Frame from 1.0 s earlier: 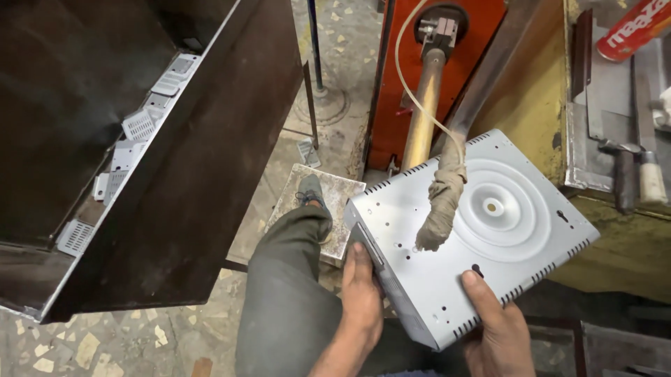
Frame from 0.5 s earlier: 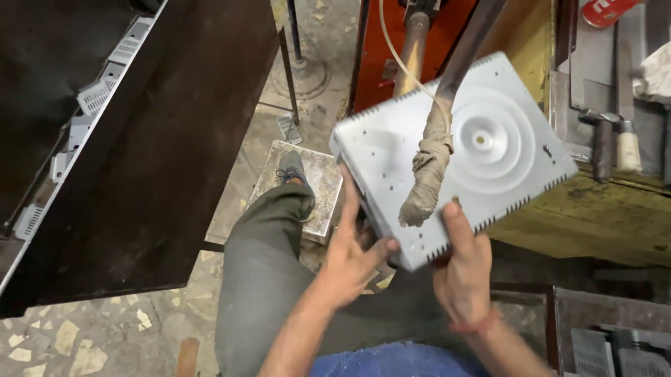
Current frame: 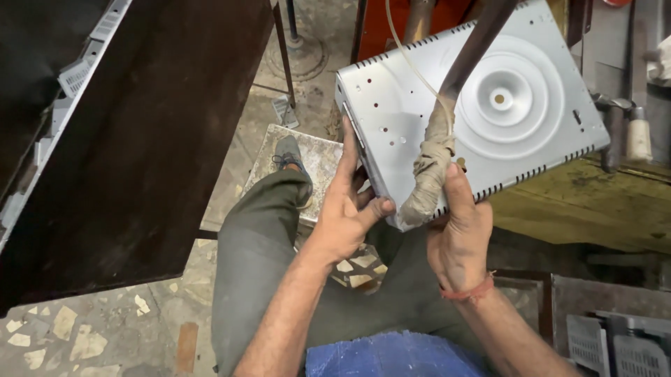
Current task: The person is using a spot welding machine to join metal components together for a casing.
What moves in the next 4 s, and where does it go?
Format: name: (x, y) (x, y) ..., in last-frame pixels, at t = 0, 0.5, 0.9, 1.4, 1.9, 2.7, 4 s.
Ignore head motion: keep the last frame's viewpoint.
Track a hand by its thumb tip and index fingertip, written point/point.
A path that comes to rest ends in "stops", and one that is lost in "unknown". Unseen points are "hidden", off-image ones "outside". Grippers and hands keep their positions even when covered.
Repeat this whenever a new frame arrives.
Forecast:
grey vented sheet metal casing: (470, 115) (465, 121) (460, 116) (443, 143) (476, 117) (463, 124) (404, 116)
left hand: (399, 207)/(344, 123) (399, 211)/(341, 127) (393, 208)/(344, 129) (333, 215)/(329, 176) (366, 230)/(384, 186) (368, 229)/(379, 197) (307, 219)/(300, 165)
right hand: (457, 172)/(437, 158) (461, 180)/(440, 165) (466, 176)/(440, 166) (502, 181)/(470, 167) (538, 128)/(505, 138) (526, 126)/(500, 130) (472, 146)/(446, 146)

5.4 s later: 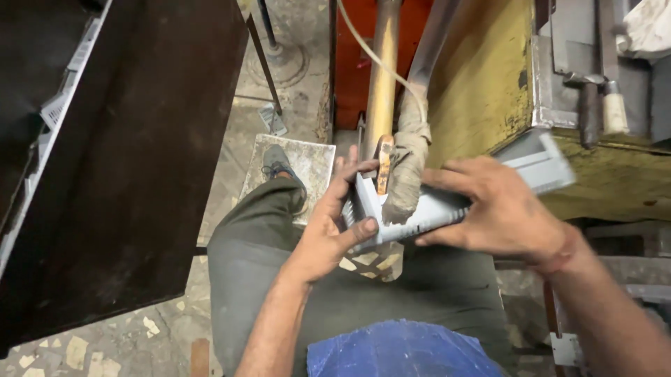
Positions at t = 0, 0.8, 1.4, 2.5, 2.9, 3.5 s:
grey vented sheet metal casing: (461, 194) (474, 174) (483, 192) (353, 320) (317, 269) (300, 149)
left hand: (380, 224)/(371, 164) (377, 234)/(375, 165) (361, 218)/(375, 183) (357, 325)/(343, 328) (361, 268)/(333, 266) (358, 163)/(337, 149)
right hand: (428, 245)/(422, 174) (437, 238)/(422, 189) (453, 249)/(441, 206) outside/(405, 298) (416, 334)/(404, 258) (395, 216)/(398, 178)

